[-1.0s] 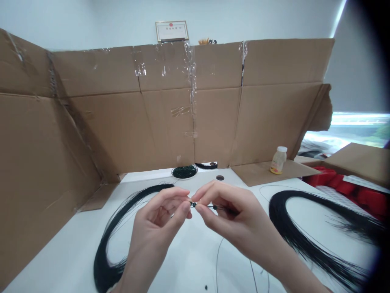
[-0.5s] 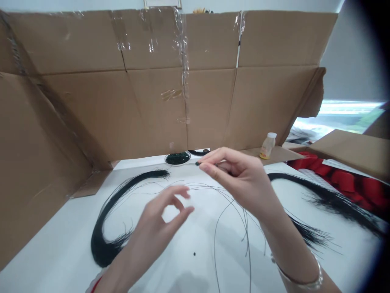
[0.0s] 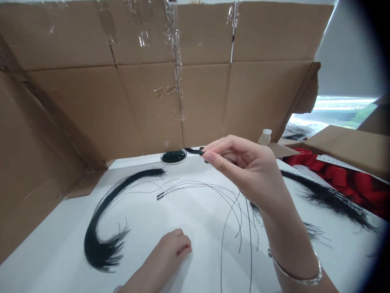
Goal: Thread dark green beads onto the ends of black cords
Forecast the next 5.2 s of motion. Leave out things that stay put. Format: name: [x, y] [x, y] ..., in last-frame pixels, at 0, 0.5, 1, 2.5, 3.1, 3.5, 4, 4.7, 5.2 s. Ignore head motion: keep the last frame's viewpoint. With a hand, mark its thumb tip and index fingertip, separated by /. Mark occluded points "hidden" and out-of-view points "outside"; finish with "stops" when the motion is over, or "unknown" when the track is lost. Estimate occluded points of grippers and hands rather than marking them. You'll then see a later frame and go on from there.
pair of thin black cords: [232, 161] [205, 175] [203, 184] [208, 191] [207, 193] [205, 194] [207, 193] [198, 181] [195, 179]
dark green bead: [172, 217] [166, 175] [159, 179] [164, 183] [165, 184] [165, 187] [166, 190] [169, 180] [169, 180]
left hand: [192, 244]/[195, 257] [165, 173]/[164, 174] [161, 177]/[158, 178] [165, 183]/[161, 182] [165, 185]/[164, 184] [168, 186]/[167, 187] [170, 189]/[168, 191] [171, 176]/[170, 187] [171, 178]/[168, 188]
right hand: [203, 154]/[207, 163] [178, 173]/[192, 185] [171, 184]/[198, 195] [175, 190]/[201, 200] [177, 193]/[196, 205] [177, 200]/[193, 208] [178, 198]/[192, 206] [172, 184]/[172, 184] [171, 184]/[173, 188]

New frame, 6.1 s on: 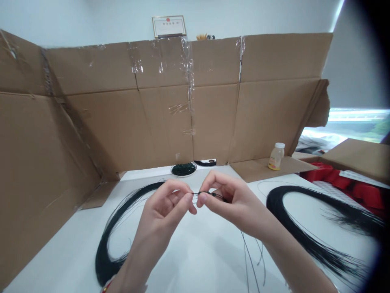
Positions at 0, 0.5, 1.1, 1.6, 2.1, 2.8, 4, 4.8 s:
pair of thin black cords: [218, 195] [220, 195] [220, 196] [226, 201] [209, 186] [216, 192] [209, 195] [210, 196]
dark green bead: hidden hidden hidden [195, 190] [185, 183] [191, 192] [190, 197] [191, 196]
left hand: [193, 191]/[192, 199] [182, 189]/[189, 193] [190, 189]/[190, 199] [180, 184]/[181, 197] [169, 180]/[170, 192] [181, 188]/[179, 203] [187, 199]/[188, 201] [183, 197]/[188, 200]
right hand: [196, 194]/[206, 200] [199, 190]/[210, 198] [198, 199]/[213, 201] [209, 174]/[203, 190] [210, 185]/[215, 191] [203, 195]/[211, 199] [201, 193]/[214, 201] [203, 192]/[210, 203]

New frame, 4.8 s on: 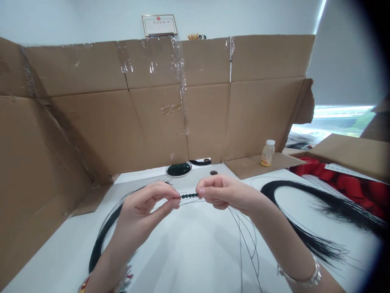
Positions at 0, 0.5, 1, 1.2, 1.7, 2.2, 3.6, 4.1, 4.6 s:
pair of thin black cords: [202, 195] [205, 180] [210, 172] [212, 170] [227, 160] [233, 148] hidden hidden [250, 141]
left hand: [175, 198]/[180, 201] [133, 176]/[129, 173] [125, 172]/[119, 169] [130, 172]/[124, 170] [144, 178]/[144, 179] [179, 189]/[189, 192] [183, 214]/[182, 221] outside outside
right hand: [195, 192]/[203, 202] [214, 182]/[224, 196] [222, 172]/[230, 184] [225, 171]/[233, 183] [235, 160]/[240, 171] [237, 155]/[240, 162] unknown

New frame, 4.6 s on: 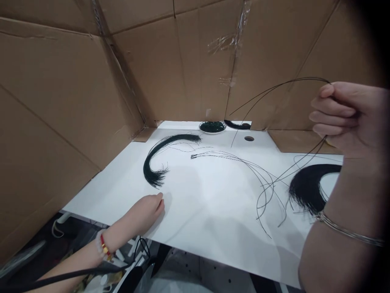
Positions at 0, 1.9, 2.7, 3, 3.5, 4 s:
pair of thin black cords: [323, 80] [285, 132] [202, 124] [198, 123] [214, 113] [200, 119]
left hand: [162, 200]/[160, 207] [233, 156]/[234, 158] [170, 98]/[175, 106] [144, 90]/[151, 92] [157, 90]/[164, 94] [160, 93]/[166, 100]
right hand: [320, 98]/[326, 100] [302, 66]/[289, 86] [207, 127]/[201, 141] [205, 128]/[201, 146] [214, 114]/[209, 131] [205, 122]/[199, 137]

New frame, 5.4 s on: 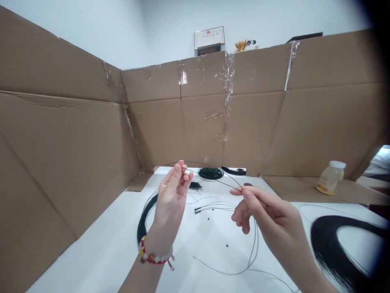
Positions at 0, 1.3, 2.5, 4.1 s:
pair of thin black cords: [239, 187] [258, 181] hidden [267, 229]
right hand: [244, 189]/[232, 200] [265, 181]/[260, 191] [285, 235]/[265, 218] [232, 196]/[234, 199]

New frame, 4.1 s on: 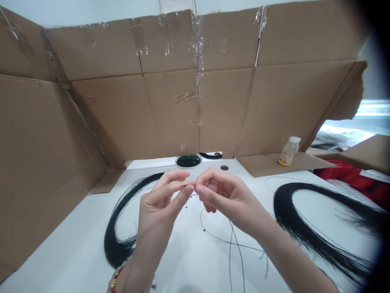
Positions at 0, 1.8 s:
left hand: [193, 184]/[194, 184] [192, 162]/[189, 159]

